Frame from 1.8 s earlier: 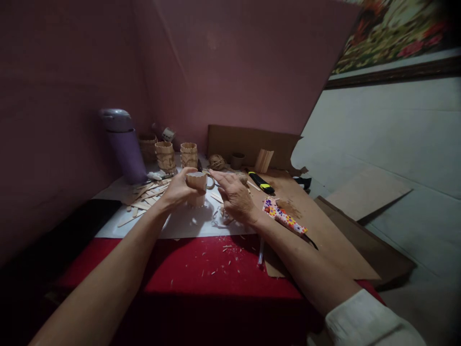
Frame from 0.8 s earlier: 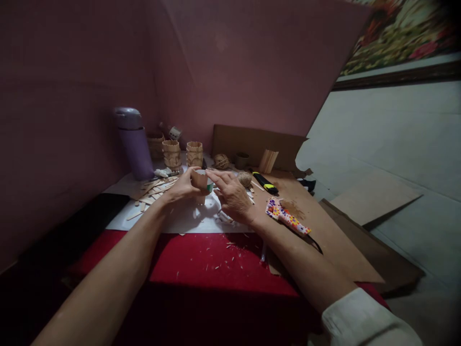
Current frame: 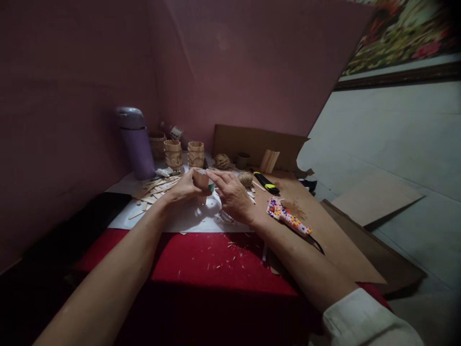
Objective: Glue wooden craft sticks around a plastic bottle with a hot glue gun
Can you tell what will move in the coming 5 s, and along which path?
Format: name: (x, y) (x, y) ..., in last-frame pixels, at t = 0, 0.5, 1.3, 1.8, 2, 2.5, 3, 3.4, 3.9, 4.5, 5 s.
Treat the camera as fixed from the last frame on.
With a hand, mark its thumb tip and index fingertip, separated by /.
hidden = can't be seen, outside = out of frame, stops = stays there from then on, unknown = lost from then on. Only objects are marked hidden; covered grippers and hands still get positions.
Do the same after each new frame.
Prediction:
cut plastic bottle partly covered in craft sticks: (202, 183) (202, 182) (202, 182) (207, 180) (210, 179) (213, 179) (214, 180) (209, 179) stops
left hand: (212, 192)/(206, 174) (211, 193)/(207, 176) (212, 192)/(206, 175) (221, 185)/(213, 173) (221, 180)/(214, 172) (219, 180)/(215, 173) (220, 184)/(216, 174) (216, 175)/(209, 171) stops
right hand: (218, 189)/(203, 171) (218, 187)/(203, 173) (217, 187)/(206, 168) (208, 198)/(215, 172) (212, 197)/(218, 171) (212, 196)/(213, 180) (209, 194)/(212, 179) (237, 172)/(237, 171) (246, 172)/(250, 169) stops

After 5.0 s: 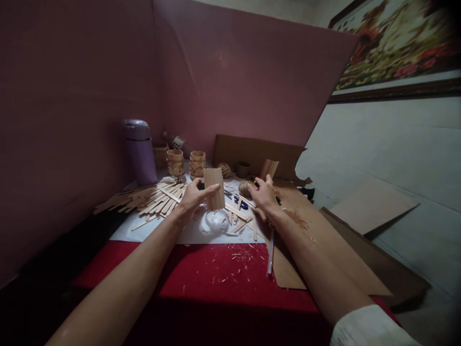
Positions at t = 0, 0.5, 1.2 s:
right hand: (247, 184)/(252, 179) (225, 191)/(220, 195) (219, 212)/(221, 220)

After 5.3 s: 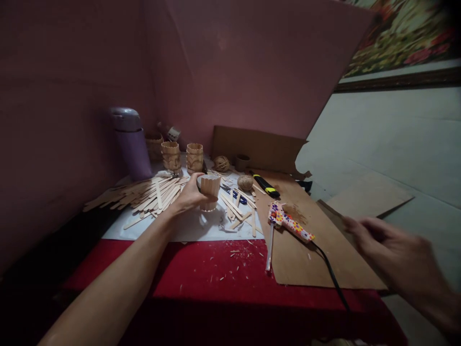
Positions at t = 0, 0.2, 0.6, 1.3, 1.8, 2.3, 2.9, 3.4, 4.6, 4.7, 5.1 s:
cut plastic bottle partly covered in craft sticks: (209, 191) (205, 188) (210, 185) (214, 189) (214, 188) (206, 180) (202, 181) (207, 185) (217, 193) stops
left hand: (217, 199)/(206, 175) (216, 190)/(205, 176) (219, 184)/(216, 177) (227, 188)/(223, 181) (228, 186)/(226, 182) (215, 173)/(214, 174) (212, 173)/(207, 173) (222, 183)/(211, 176) (229, 193)/(221, 180) (226, 195)/(217, 180) (225, 196)/(212, 176)

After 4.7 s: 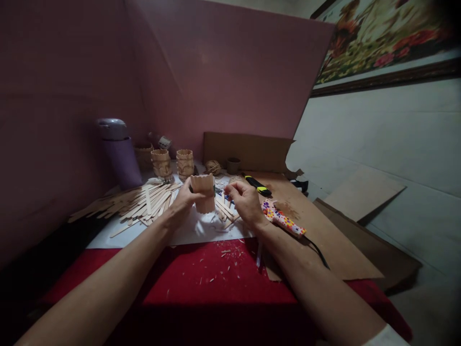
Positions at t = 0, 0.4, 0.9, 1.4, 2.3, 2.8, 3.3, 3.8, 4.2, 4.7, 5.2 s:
left hand: (214, 195)/(205, 182) (213, 197)/(201, 179) (212, 201)/(204, 186) (212, 201)/(199, 181) (213, 204)/(209, 188) (214, 204)/(209, 190) (213, 204)/(208, 187) (213, 202)/(205, 185) (213, 203)/(203, 186) (212, 204)/(204, 186) (213, 203)/(207, 187)
right hand: (226, 185)/(224, 194) (228, 185)/(226, 192) (227, 186)/(225, 193) (225, 188)/(223, 196) (218, 196)/(206, 180) (219, 195)/(205, 182) (219, 195)/(208, 177) (223, 193)/(218, 176) (224, 193)/(219, 177) (223, 193)/(217, 181) (223, 193)/(218, 183)

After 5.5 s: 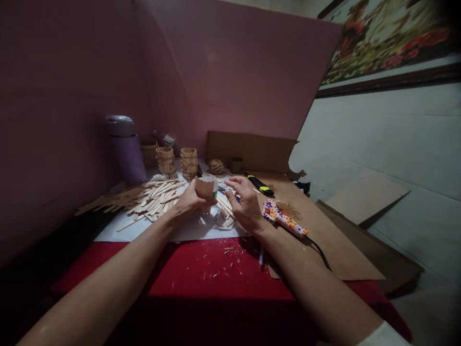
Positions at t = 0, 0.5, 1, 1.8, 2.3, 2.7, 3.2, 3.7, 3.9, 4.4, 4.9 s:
left hand: (216, 201)/(209, 183) (215, 202)/(209, 185) (215, 202)/(212, 185) (216, 204)/(210, 186) (215, 204)/(211, 188) (215, 204)/(210, 188) (215, 193)/(206, 181) (215, 187)/(205, 179) (215, 188)/(204, 179) (213, 187)/(211, 179) (213, 198)/(203, 182)
right hand: (227, 191)/(221, 182) (226, 192)/(220, 184) (225, 192)/(219, 185) (225, 192)/(219, 187) (225, 192)/(219, 187) (224, 194)/(218, 189) (223, 194)/(218, 190) (224, 192)/(217, 191) (222, 193)/(216, 193) (227, 188)/(219, 187) (228, 187)/(221, 187)

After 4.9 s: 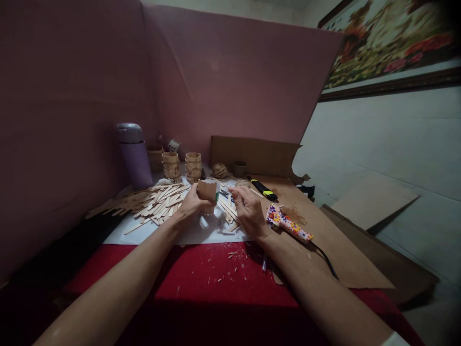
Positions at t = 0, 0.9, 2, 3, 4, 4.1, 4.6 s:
cut plastic bottle partly covered in craft sticks: (207, 195) (210, 197) (209, 199) (213, 191) (229, 193) (227, 194) (231, 190)
left hand: (217, 203)/(208, 186) (211, 193)/(206, 193) (213, 192)/(212, 190) (225, 203)/(211, 178) (218, 187)/(211, 194) (220, 194)/(212, 196) (212, 183)/(213, 184)
right hand: (232, 192)/(225, 192) (230, 196)/(225, 193) (229, 196)/(225, 196) (229, 198)/(226, 185) (229, 202)/(230, 180) (230, 203)/(228, 180) (223, 200)/(235, 178)

